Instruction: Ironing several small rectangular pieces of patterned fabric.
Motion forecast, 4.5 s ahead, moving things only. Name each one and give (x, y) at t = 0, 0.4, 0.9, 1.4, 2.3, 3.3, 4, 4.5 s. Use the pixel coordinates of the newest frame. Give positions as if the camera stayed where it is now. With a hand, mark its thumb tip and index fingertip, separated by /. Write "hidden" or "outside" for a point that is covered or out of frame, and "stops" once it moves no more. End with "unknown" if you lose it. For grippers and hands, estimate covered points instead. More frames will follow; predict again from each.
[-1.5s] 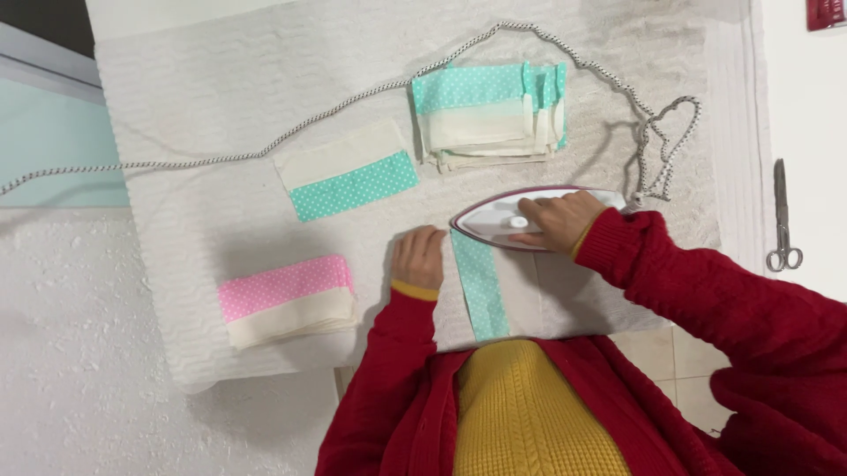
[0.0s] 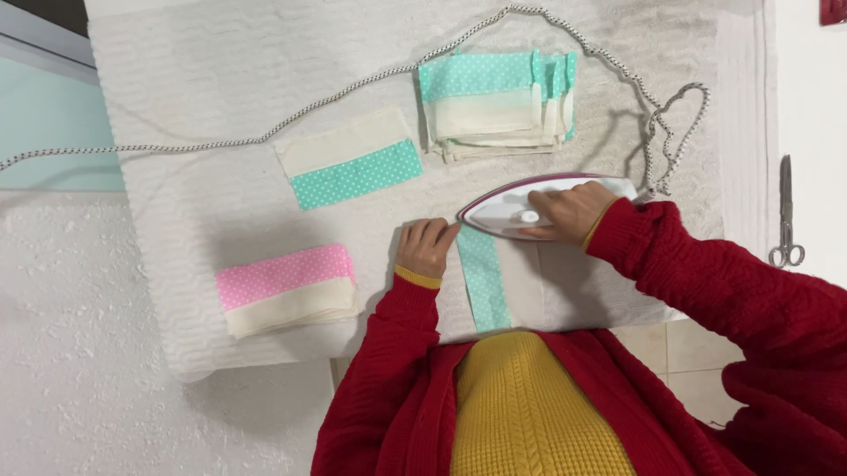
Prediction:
white and maroon steam iron: (545, 208) (514, 208) (512, 207) (533, 215) (663, 225) stops
teal polka-dot and cream fabric piece: (502, 276) (499, 277) (499, 277) (499, 277) (505, 278) (483, 242) (491, 255) (488, 272)
left hand: (448, 236)/(454, 226) (392, 252)/(395, 237) (393, 249)/(398, 234) (424, 246)/(437, 217) (492, 226)/(488, 221) (474, 300)/(447, 271) (465, 298)/(438, 266) (467, 251)/(454, 234)
right hand: (522, 232)/(546, 209) (488, 230)/(518, 207) (489, 232)/(514, 208) (511, 240)/(534, 214) (552, 261)/(579, 215) (490, 305)/(493, 281) (521, 324)/(515, 311) (509, 224)/(511, 209)

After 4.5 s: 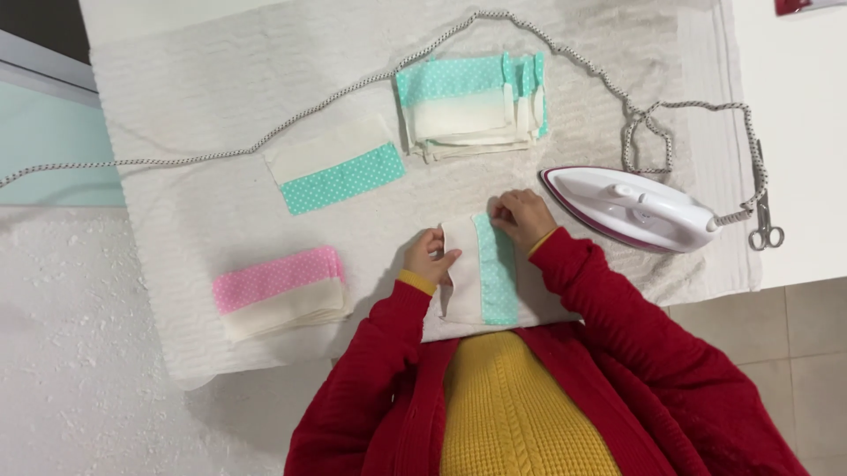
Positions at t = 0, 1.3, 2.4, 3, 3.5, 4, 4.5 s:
white and maroon steam iron: (630, 209) (630, 209) (630, 209) (630, 209) (630, 209) (611, 220) (567, 211)
left hand: (458, 251)/(445, 234) (449, 221)/(450, 217) (447, 242)/(468, 219) (442, 235)/(482, 214) (440, 232)/(482, 215) (445, 236)/(482, 217) (440, 241)/(469, 218)
right hand: (498, 222)/(498, 207) (475, 220)/(475, 212) (494, 228)/(483, 218) (513, 223)/(501, 210) (548, 225)/(537, 210) (594, 228)/(618, 203) (544, 228)/(559, 198)

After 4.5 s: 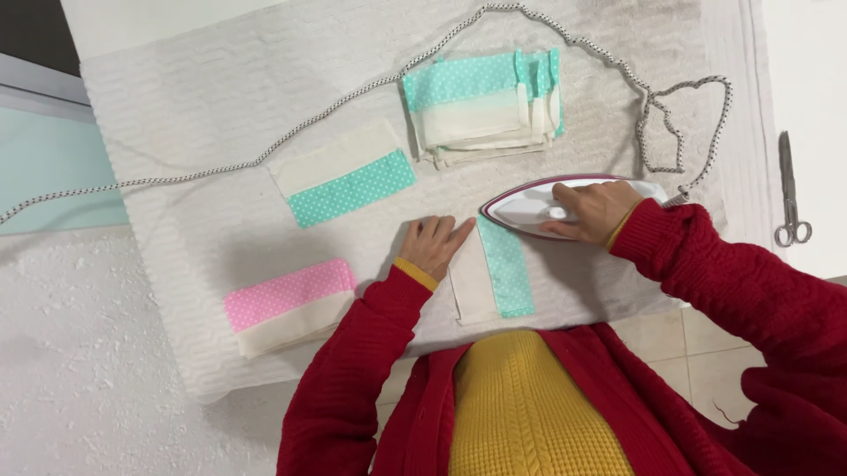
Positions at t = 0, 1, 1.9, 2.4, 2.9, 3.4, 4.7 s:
white and maroon steam iron: (569, 209) (518, 207) (535, 211) (594, 215) (515, 210) (586, 218) (649, 219)
teal polka-dot and cream fabric piece: (488, 268) (492, 269) (492, 270) (488, 267) (493, 271) (493, 271) (461, 98)
left hand: (441, 241)/(469, 217) (409, 246)/(419, 231) (415, 250)/(444, 222) (410, 250)/(439, 225) (404, 254)/(410, 230) (475, 227)/(474, 213) (373, 110)/(359, 98)
right hand: (545, 226)/(561, 194) (491, 233)/(508, 207) (506, 238)/(527, 214) (566, 231)/(581, 207) (487, 234)/(511, 212) (555, 227)/(574, 202) (519, 48)/(526, 2)

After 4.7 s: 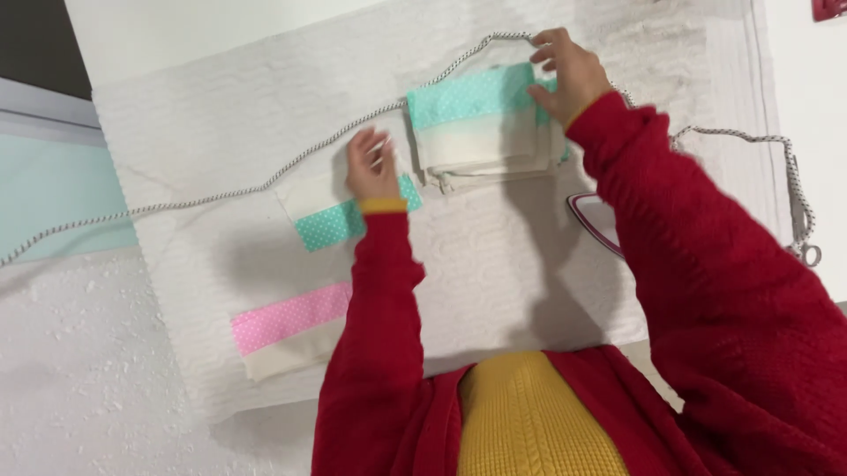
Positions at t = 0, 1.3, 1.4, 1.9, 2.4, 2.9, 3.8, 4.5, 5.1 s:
teal polka-dot and cream fabric piece: (341, 201) (341, 201) (341, 201) (341, 201) (360, 207) (464, 297) (514, 305) (519, 300) (524, 300)
left hand: (388, 148)/(375, 137) (365, 217)/(356, 215) (385, 210)/(378, 205) (411, 175)/(395, 177) (351, 202)/(346, 200) (431, 258)/(428, 249) (496, 262)/(497, 233) (481, 254)/(487, 247) (488, 268)/(496, 255)
right hand: (529, 90)/(536, 48) (419, 201)/(418, 195) (432, 195)/(432, 192) (450, 194)/(441, 191) (453, 208)/(446, 197) (493, 341)/(489, 318) (507, 253)/(508, 242) (514, 251)/(509, 245) (519, 254)/(510, 245)

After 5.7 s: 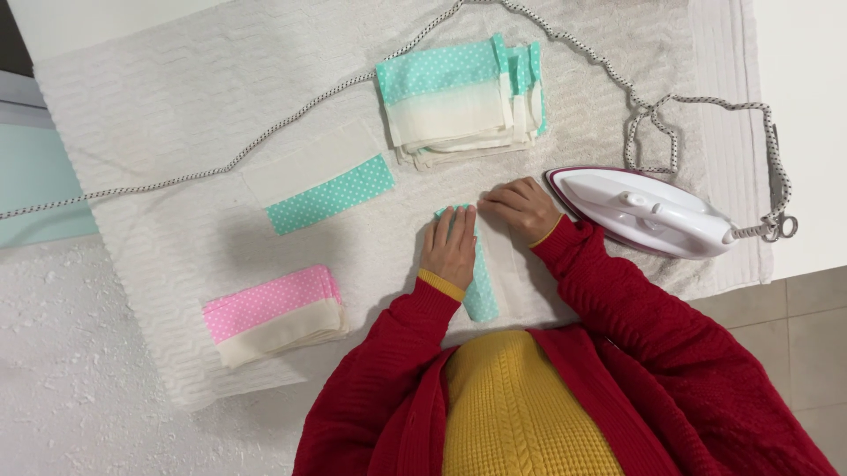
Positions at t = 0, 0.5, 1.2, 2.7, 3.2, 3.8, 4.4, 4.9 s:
white and maroon steam iron: (638, 212) (638, 212) (571, 196) (566, 194) (576, 187) (529, 194) (503, 191) (516, 201)
left hand: (473, 237)/(469, 208) (485, 237)/(483, 200) (483, 235)/(483, 203) (431, 217)/(435, 208) (433, 217)/(437, 210) (432, 222)/(437, 212) (385, 231)/(392, 226) (397, 232)/(407, 217)
right hand: (498, 212)/(483, 201) (519, 211)/(506, 200) (566, 217)/(590, 190) (556, 214)/(572, 185) (567, 208)/(594, 186) (513, 215)/(534, 188) (488, 215)/(515, 193) (501, 221)/(527, 198)

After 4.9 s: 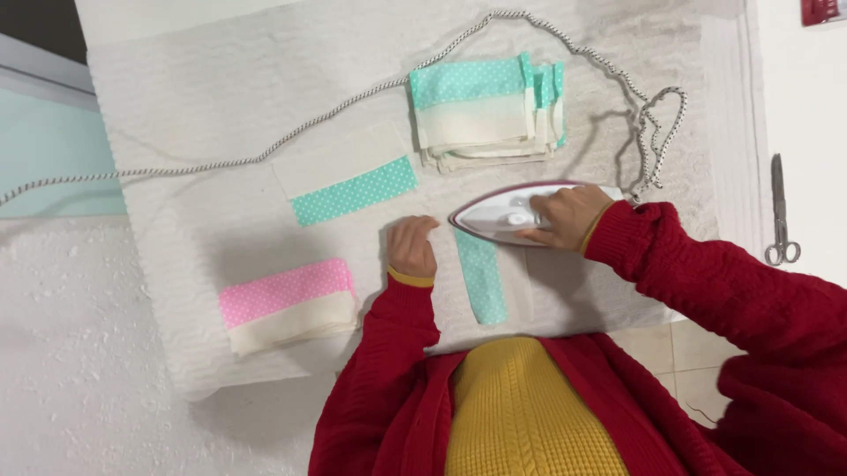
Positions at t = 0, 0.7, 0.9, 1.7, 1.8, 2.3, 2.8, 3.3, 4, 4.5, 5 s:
white and maroon steam iron: (535, 214) (541, 211) (522, 211) (536, 305) (539, 307) (646, 267) (670, 272) stops
teal polka-dot and cream fabric piece: (494, 268) (494, 268) (494, 268) (494, 268) (494, 268) (504, 279) (518, 285) (518, 281) (501, 289) (519, 288) (517, 277)
left hand: (417, 237)/(429, 223) (420, 241)/(430, 210) (404, 245)/(401, 209) (406, 229)/(407, 196) (425, 216)/(431, 193) (483, 222)/(480, 215) (479, 248)/(474, 236) (492, 326)/(485, 303) (470, 304)/(469, 293) (483, 242)/(476, 217) (481, 236)/(484, 225)
right hand: (519, 233)/(544, 213) (527, 229)/(548, 205) (504, 230)/(529, 213) (520, 340)/(540, 312) (522, 343)/(545, 319) (635, 272)/(653, 248) (502, 296)/(504, 242) (515, 236)/(501, 187) (520, 334)/(511, 322) (506, 246)/(500, 215) (501, 239)/(502, 224)

